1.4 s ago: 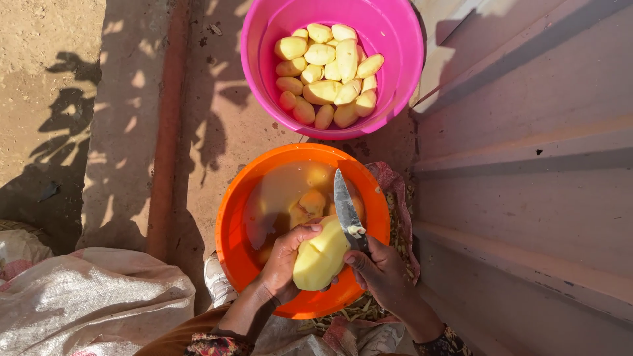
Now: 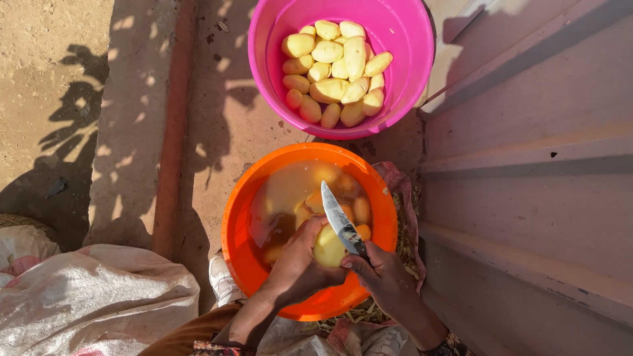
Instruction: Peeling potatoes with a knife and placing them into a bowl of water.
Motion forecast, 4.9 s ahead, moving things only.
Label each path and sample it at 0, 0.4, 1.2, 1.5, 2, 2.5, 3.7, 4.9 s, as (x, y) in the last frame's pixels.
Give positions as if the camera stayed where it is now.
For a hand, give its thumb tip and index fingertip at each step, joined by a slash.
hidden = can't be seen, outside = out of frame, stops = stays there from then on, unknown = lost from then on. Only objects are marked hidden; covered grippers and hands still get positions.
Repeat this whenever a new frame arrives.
kitchen knife with black handle: (353, 242) (355, 242) (362, 236) (366, 229) (371, 235) (379, 236) (355, 250) (351, 249)
peeled potato: (329, 247) (332, 247) (315, 243) (326, 247) (325, 72) (339, 44) stops
left hand: (350, 265)/(337, 220) (350, 267)/(338, 219) (307, 213)/(317, 218) (318, 214)/(336, 220) (282, 192)/(302, 185) (317, 216)/(304, 192) (333, 231)/(344, 234) (337, 219)/(327, 215)
right hand: (346, 257)/(351, 268) (349, 257)/(350, 267) (362, 239)/(358, 265) (360, 242)/(358, 254) (364, 242)/(356, 253) (365, 238)/(363, 252) (352, 267)/(349, 273) (351, 268)/(351, 275)

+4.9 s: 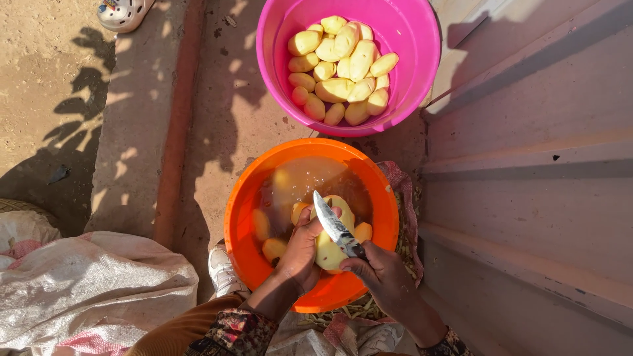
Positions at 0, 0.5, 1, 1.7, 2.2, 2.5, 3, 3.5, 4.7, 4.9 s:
kitchen knife with black handle: (349, 244) (348, 245) (357, 237) (344, 251) (346, 252) (349, 249) (343, 250) (339, 256) (363, 243) (357, 245)
large peeled potato with a dark gash: (333, 242) (327, 240) (322, 229) (274, 187) (277, 186) (278, 184) (294, 190) (304, 212) (332, 240) (329, 242)
left hand: (336, 213)/(326, 209) (333, 215)/(328, 200) (326, 207)/(323, 202) (277, 172)/(271, 159) (290, 182)/(268, 158) (290, 185)/(268, 159) (314, 204)/(274, 173) (319, 221)/(288, 209) (341, 238)/(329, 211) (341, 239)/(327, 211)
right hand: (348, 262)/(348, 270) (342, 263)/(342, 269) (355, 253)/(363, 269) (347, 261)/(364, 281) (347, 257)/(371, 281) (348, 257)/(375, 282) (347, 254)/(349, 293) (346, 252)/(341, 290) (356, 251)/(357, 273) (352, 254)/(358, 279)

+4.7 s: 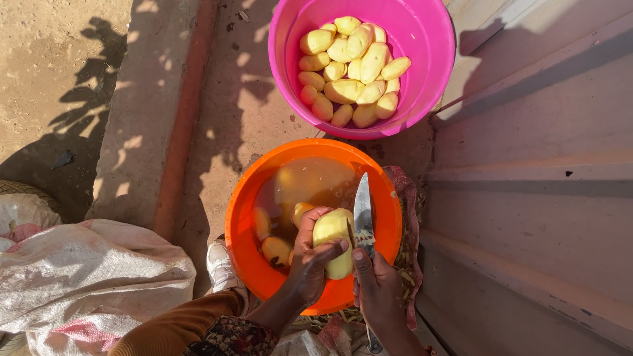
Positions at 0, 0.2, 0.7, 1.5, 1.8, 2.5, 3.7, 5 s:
kitchen knife with black handle: (365, 247) (359, 248) (355, 245) (394, 225) (384, 224) (353, 242) (338, 245) (345, 247)
large peeled potato with a dark gash: (334, 242) (330, 244) (330, 243) (332, 246) (338, 232) (324, 235) (316, 242) (327, 239)
left hand: (343, 241)/(333, 212) (343, 242)/(330, 212) (345, 240)/(329, 217) (326, 218)/(350, 225) (329, 231)/(333, 210) (311, 200)/(317, 210) (307, 206)/(307, 210) (316, 209)/(330, 219)
right hand: (357, 255)/(357, 277) (353, 257)/(358, 283) (350, 255)/(335, 264) (375, 241)/(375, 218) (375, 236)/(365, 216) (344, 256)/(350, 278) (334, 254)/(336, 281) (339, 263)/(338, 275)

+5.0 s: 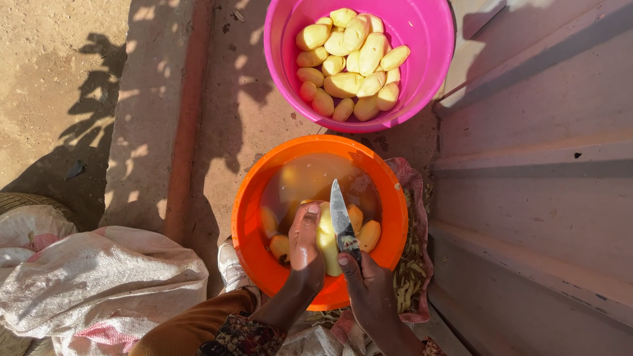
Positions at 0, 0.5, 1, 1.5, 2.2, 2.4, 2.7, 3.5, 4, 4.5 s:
kitchen knife with black handle: (348, 245) (354, 245) (347, 251) (366, 235) (368, 243) (366, 246) (375, 235) (372, 237) (370, 245) (358, 255)
large peeled potato with a dark gash: (328, 238) (331, 239) (333, 242) (339, 244) (339, 245) (340, 246) (337, 247) (339, 252) (336, 257) (336, 249)
left hand: (315, 209)/(330, 218) (315, 213)/(329, 217) (312, 214)/(325, 220) (329, 218)/(341, 218) (345, 244)/(343, 220) (347, 249)/(346, 223) (322, 211)/(343, 214) (345, 219)/(352, 230) (344, 220)/(356, 231) (340, 216)/(352, 229)
right hand: (343, 262)/(343, 274) (349, 260)/(350, 269) (345, 264)/(359, 286) (357, 248)/(361, 261) (355, 260)/(352, 266) (354, 263)/(360, 275) (371, 241)/(369, 268) (364, 257)/(363, 264) (362, 261)/(364, 272) (353, 264)/(373, 280)

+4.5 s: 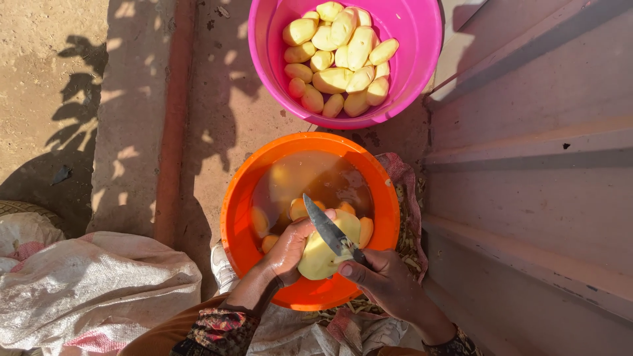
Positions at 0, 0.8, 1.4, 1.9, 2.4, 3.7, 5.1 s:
kitchen knife with black handle: (351, 252) (346, 247) (364, 241) (342, 245) (340, 248) (321, 268) (330, 261)
large peeled potato with a dark gash: (328, 247) (328, 244) (324, 232) (327, 225) (283, 199) stops
left hand: (332, 213)/(344, 226) (327, 213)/(341, 218) (310, 200)/(323, 205) (316, 198)/(333, 207) (269, 169)/(294, 178) (262, 171)/(281, 180) (274, 186)/(272, 176)
right hand: (346, 262)/(367, 277) (338, 264)/(352, 274) (369, 230)/(362, 276) (340, 261)/(343, 268) (348, 264)/(351, 264) (324, 284)/(349, 307) (336, 271)/(339, 311)

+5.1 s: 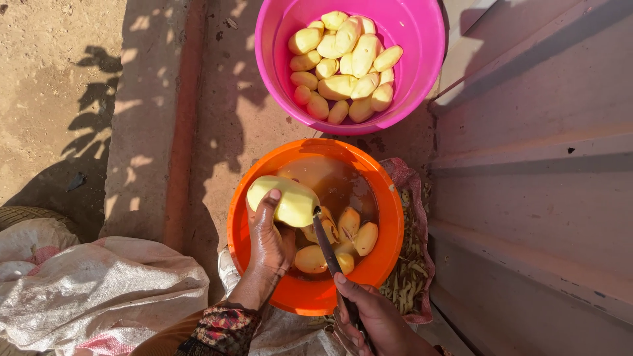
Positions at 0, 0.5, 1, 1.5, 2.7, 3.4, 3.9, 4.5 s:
kitchen knife with black handle: (333, 265) (342, 265) (358, 261) (365, 246) (369, 247) (369, 246) (369, 249) (378, 249)
large peeled potato with a dark gash: (283, 202) (294, 208) (298, 218) (314, 230) (335, 249) (335, 246) (334, 247) (339, 255)
left hand: (276, 192)/(275, 182) (291, 218)/(272, 194) (277, 205)/(281, 204) (291, 199)/(318, 202) (352, 275)/(353, 221) (352, 275)/(352, 224) (349, 274)/(349, 221) (347, 279)/(348, 229)
right hand: (339, 274)/(342, 314) (349, 273)/(356, 312) (360, 252)/(358, 287) (363, 242)/(355, 264) (363, 265)/(383, 282) (365, 268)/(363, 274) (366, 269)/(365, 279) (373, 262)/(383, 296)

